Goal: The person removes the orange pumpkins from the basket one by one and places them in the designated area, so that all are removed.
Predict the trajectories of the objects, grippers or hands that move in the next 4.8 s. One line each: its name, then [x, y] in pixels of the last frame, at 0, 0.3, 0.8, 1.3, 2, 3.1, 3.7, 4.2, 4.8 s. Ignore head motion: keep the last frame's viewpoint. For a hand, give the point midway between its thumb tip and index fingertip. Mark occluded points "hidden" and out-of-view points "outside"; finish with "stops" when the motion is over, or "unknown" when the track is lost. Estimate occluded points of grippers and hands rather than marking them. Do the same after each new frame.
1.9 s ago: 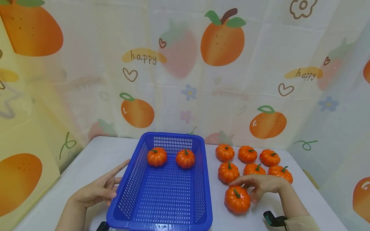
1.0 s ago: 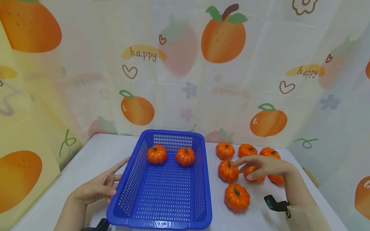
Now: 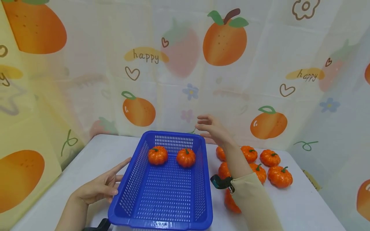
small orange pumpkin: [186, 158] [186, 158] [186, 158] [178, 160] [175, 165] [170, 162] [183, 139] [223, 129] [253, 156]
right hand: [193, 122] [182, 128] [177, 140] [172, 153] [173, 162] [166, 160] [178, 134] [220, 125] [251, 152]

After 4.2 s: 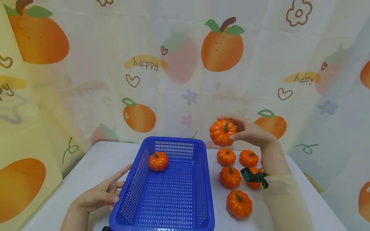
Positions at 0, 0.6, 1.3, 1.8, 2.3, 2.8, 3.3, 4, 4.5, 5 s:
small orange pumpkin: [223, 133] [254, 159] [268, 192] [267, 202] [266, 203] stops
right hand: [219, 129] [252, 155] [263, 186] [265, 195] [264, 195] [264, 194] [267, 190] [240, 156] [195, 126] [165, 129]

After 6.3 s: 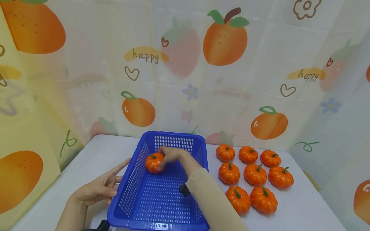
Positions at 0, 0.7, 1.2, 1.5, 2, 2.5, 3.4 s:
small orange pumpkin: [155, 163] [155, 156] [160, 138] [169, 125] [209, 114] [257, 130] hidden
right hand: [155, 161] [154, 153] [159, 135] [168, 123] [208, 110] [255, 127] unknown

